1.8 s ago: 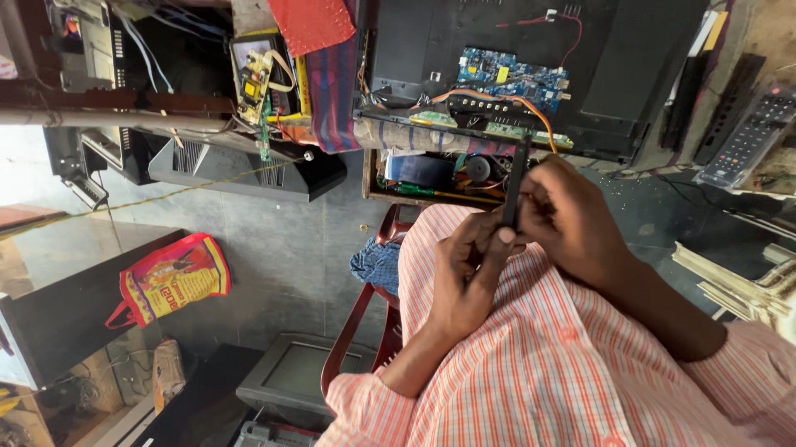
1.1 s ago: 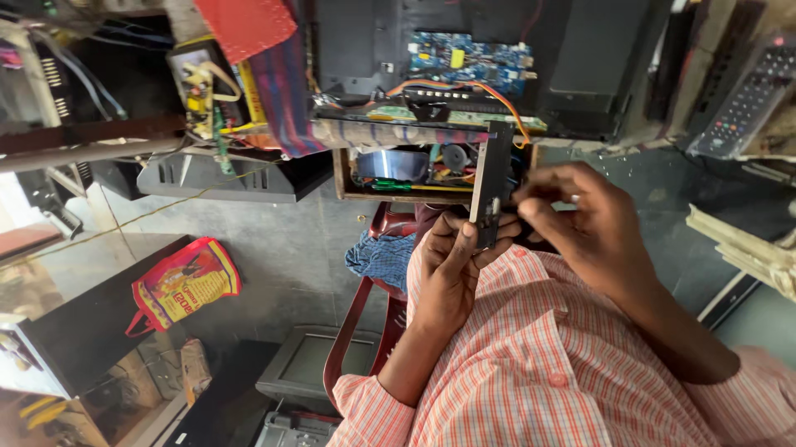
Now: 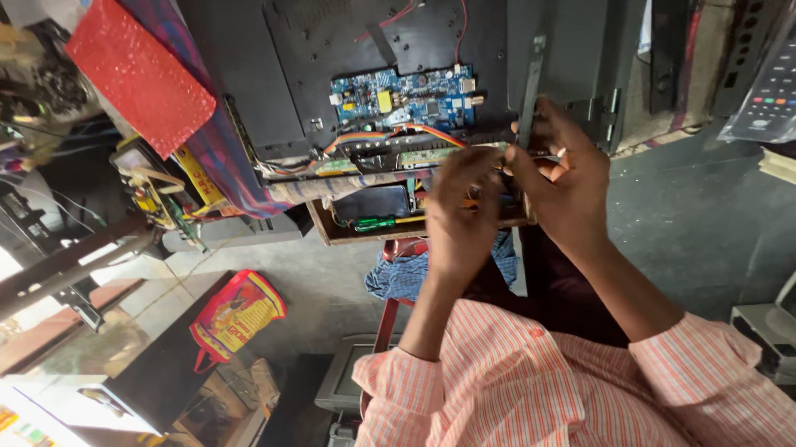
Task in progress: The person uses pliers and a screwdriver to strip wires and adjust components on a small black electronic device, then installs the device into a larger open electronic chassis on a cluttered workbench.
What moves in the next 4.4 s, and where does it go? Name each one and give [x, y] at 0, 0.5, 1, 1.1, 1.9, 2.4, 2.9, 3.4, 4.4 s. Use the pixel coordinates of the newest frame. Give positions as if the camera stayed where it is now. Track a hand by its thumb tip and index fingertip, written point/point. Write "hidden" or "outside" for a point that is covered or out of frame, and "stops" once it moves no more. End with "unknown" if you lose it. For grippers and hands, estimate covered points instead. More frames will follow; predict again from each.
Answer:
black plastic bracket strip: [532, 94] [501, 55] [505, 39] [500, 39] [493, 38] [522, 61] [542, 67] [543, 74] [507, 45]
left hand: [489, 173]/[491, 148] [472, 62]/[470, 28] [486, 46]/[474, 39] [488, 44]/[473, 40] [477, 73]/[470, 50] [495, 92]/[491, 59] [525, 93]/[519, 63] [523, 111]/[519, 75] [516, 31]/[500, 43]
right hand: [508, 152]/[537, 95] [497, 113]/[513, 95] [501, 100]/[512, 76] [500, 103]/[508, 78] [493, 97]/[508, 67] [513, 109]/[529, 88] [529, 124]/[541, 102] [538, 133]/[547, 114] [519, 134]/[522, 98]

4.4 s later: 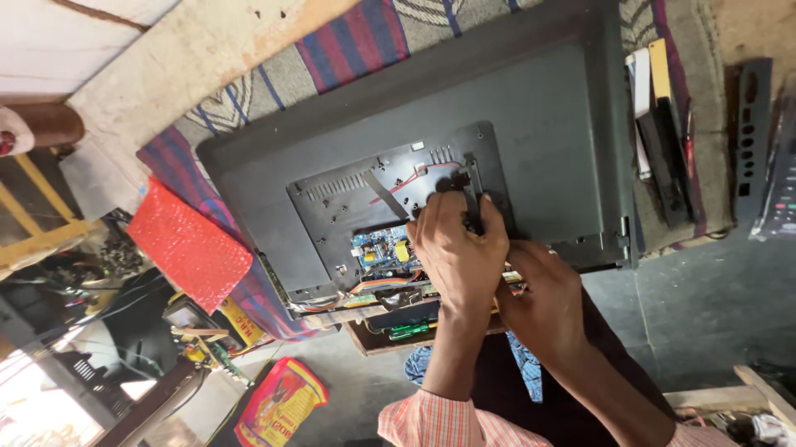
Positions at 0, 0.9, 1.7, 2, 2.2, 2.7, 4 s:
black plastic bracket strip: [479, 202] [485, 200] [482, 229] stops
long yellow screwdriver with green handle: [456, 306] [456, 306] [456, 306] [456, 306] [459, 334] [468, 341] [652, 401]
left hand: [483, 197]/[467, 212] [491, 200]/[474, 206] [432, 298]/[414, 298] [399, 350]/[396, 354] [367, 376]/[364, 376] [179, 297]/[146, 294] [262, 49]/[262, 58]
right hand: [497, 276]/[497, 247] [501, 278]/[502, 249] [611, 336]/[614, 329] [498, 348]/[487, 323] [493, 341]/[489, 317] [509, 341]/[499, 323] [771, 411]/[726, 388]

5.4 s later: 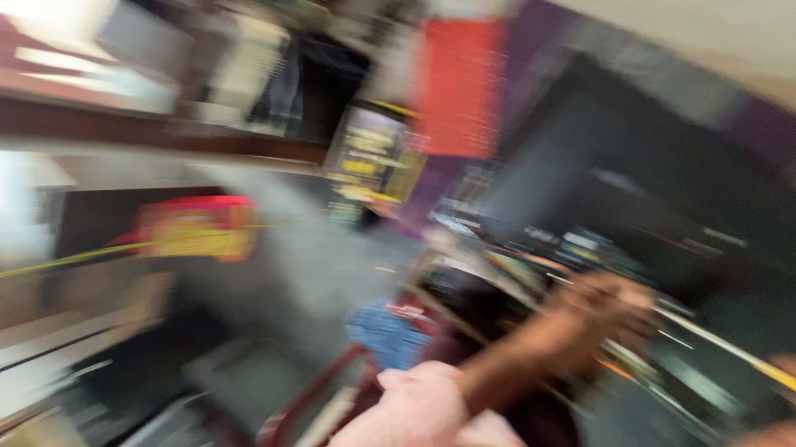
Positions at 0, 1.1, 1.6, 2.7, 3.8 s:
long yellow screwdriver with green handle: [765, 368] outside outside outside outside
left hand: [635, 299]/[637, 304] [711, 264]/[697, 272] [704, 239]/[683, 237] [708, 238]/[689, 234] [690, 305]/[708, 321]
right hand: outside/[785, 377] outside outside outside outside

